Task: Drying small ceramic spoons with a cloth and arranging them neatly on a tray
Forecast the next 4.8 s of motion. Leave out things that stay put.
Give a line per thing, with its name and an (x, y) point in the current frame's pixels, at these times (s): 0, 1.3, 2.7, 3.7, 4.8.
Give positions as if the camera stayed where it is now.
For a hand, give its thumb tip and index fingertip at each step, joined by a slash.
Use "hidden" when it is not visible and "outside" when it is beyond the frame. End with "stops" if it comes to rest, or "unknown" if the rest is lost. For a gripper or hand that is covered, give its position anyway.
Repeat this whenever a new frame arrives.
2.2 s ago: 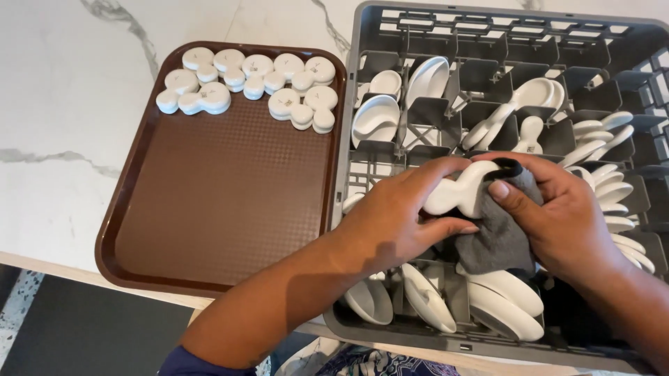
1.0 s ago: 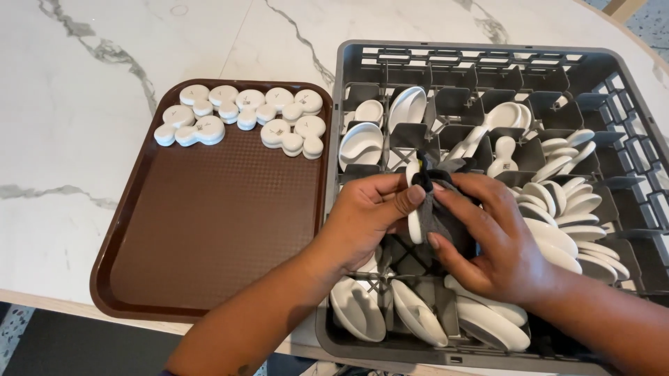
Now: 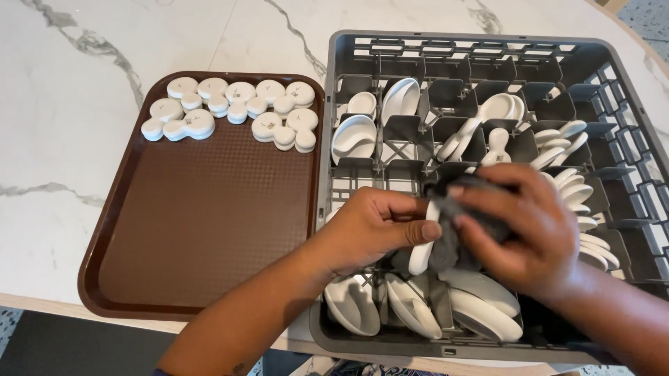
white ceramic spoon rest: (424, 240) (435, 221) (429, 217) (420, 215) (438, 229)
grey and yellow cloth: (460, 221) (457, 244) (447, 255) (440, 254) (456, 251)
left hand: (436, 235)/(447, 218) (439, 251)/(446, 190) (437, 256)/(444, 191) (425, 247)/(439, 191) (441, 270)/(451, 208)
right hand: (460, 215)/(465, 191) (454, 250)/(461, 232) (446, 274)/(451, 248) (441, 264)/(445, 242) (463, 277)/(466, 253)

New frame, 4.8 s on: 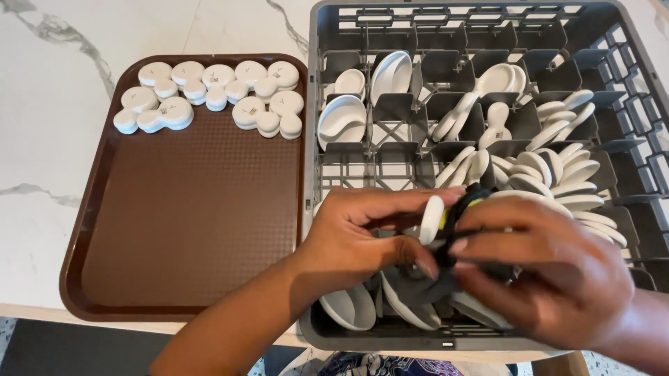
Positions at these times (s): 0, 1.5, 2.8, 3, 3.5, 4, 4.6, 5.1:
white ceramic spoon rest: (432, 220) (439, 231) (438, 242) (437, 248) (428, 260) (426, 232) (409, 214) (413, 224)
grey and yellow cloth: (452, 245) (465, 239) (464, 245) (464, 246) (465, 256) (460, 253) (431, 255) (444, 244)
left hand: (436, 267)/(446, 196) (427, 251)/(439, 213) (434, 267)/(453, 232) (424, 260)/(451, 234) (431, 268)/(455, 230) (426, 267)/(437, 214) (411, 245)/(426, 189) (414, 261)/(431, 200)
right hand: (460, 273)/(463, 248) (462, 273)/(448, 248) (429, 258)/(447, 256) (458, 285)/(428, 269) (470, 274)/(446, 247) (455, 256)/(461, 207) (431, 300)/(419, 288) (441, 266)/(446, 241)

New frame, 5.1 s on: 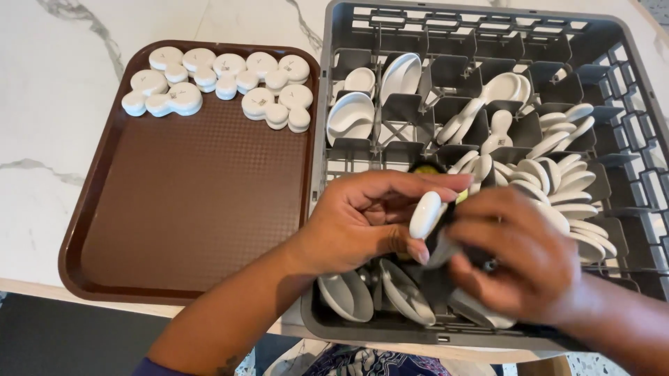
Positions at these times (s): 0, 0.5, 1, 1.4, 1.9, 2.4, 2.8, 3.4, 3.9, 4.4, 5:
white ceramic spoon rest: (426, 215) (436, 223) (441, 222) (438, 217) (432, 200) (435, 208) (438, 210) (433, 215) (428, 213) (430, 215) (435, 224)
grey and yellow cloth: (452, 238) (466, 228) (463, 239) (450, 241) (441, 250) (447, 248) (458, 237) (446, 237) (446, 231) (445, 243) (453, 235)
left hand: (426, 250)/(445, 193) (431, 257)/(452, 197) (441, 252)/(449, 201) (437, 249)/(445, 199) (440, 236)/(444, 182) (441, 241)/(442, 194) (437, 237)/(444, 196) (434, 251)/(441, 195) (434, 252)/(440, 189) (430, 248)/(437, 186) (434, 262)/(442, 197)
right hand: (448, 258)/(453, 235) (471, 206)/(475, 185) (472, 225)/(477, 210) (458, 255)/(465, 235) (448, 280)/(452, 241) (456, 256)/(460, 231) (462, 204)/(469, 193) (455, 240)/(459, 226) (455, 209)/(456, 203) (447, 235)/(443, 230) (458, 215)/(460, 202)

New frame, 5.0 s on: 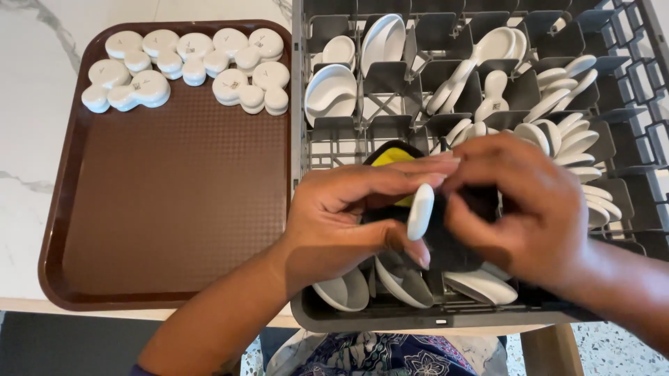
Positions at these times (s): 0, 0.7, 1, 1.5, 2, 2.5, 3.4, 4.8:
white ceramic spoon rest: (420, 212) (421, 197) (424, 208) (364, 142) (220, 99) (181, 159) (188, 116) (193, 110)
grey and yellow cloth: (444, 217) (447, 214) (422, 183) (433, 215) (440, 229) (439, 236) (436, 227) (524, 127)
left hand: (421, 255)/(427, 180) (429, 242)/(433, 176) (424, 253)/(433, 183) (371, 162)/(361, 110) (232, 89)/(182, 51) (190, 155)/(150, 150) (209, 130)/(173, 135) (316, 226)/(335, 171)
right hand: (449, 195)/(450, 180) (452, 178)/(462, 172) (445, 255)/(461, 255) (446, 191)/(451, 186) (445, 201)/(443, 195) (437, 218)/(431, 212) (451, 212)/(449, 196) (561, 88)/(566, 74)

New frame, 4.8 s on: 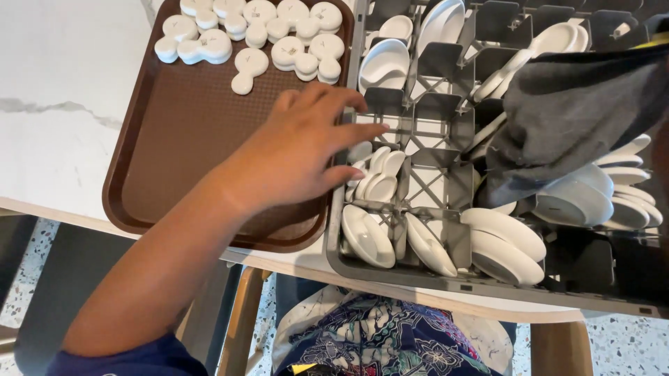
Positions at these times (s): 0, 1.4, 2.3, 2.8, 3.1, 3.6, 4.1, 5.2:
grey and yellow cloth: (570, 115) (512, 171) (502, 173) (473, 182) (530, 139) (506, 155) (486, 154) (497, 148)
white ceramic spoon rest: hidden (529, 99) (472, 138) (443, 98) (460, 115) (468, 136) (456, 117) (450, 122)
left hand: (358, 178)/(383, 129) (557, 88)/(520, 100) (469, 167)/(461, 161) (450, 135)/(448, 119) (459, 153)/(459, 120) (467, 171)/(471, 146) (456, 160)/(467, 128) (453, 164)/(465, 144)
right hand: (614, 78)/(622, 64) (514, 164)/(522, 90) (499, 143)/(499, 114) (487, 198)/(471, 168) (526, 127)/(555, 98) (507, 140)/(554, 117) (477, 163)/(475, 135) (528, 199)/(471, 132)

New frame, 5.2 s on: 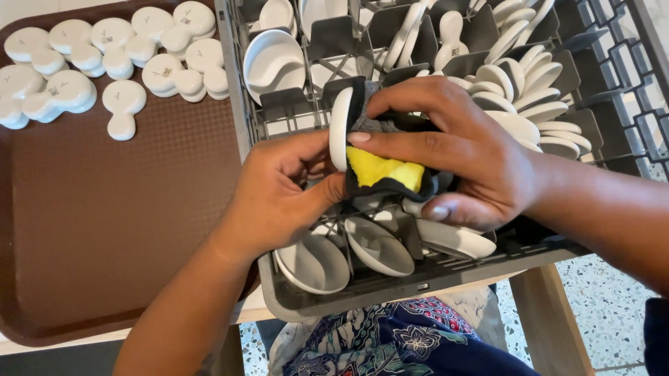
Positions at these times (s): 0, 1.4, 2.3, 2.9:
grey and yellow cloth: (392, 157) (420, 154) (399, 139) (403, 166)
white ceramic spoon rest: (340, 132) (374, 144) (356, 132) (363, 150)
left hand: (355, 183)/(366, 149) (361, 194)/(371, 134) (357, 183)/(372, 163) (331, 184)/(367, 135)
right hand: (438, 213)/(363, 140) (400, 161)/(414, 130) (398, 138)/(409, 123) (406, 195)/(401, 157)

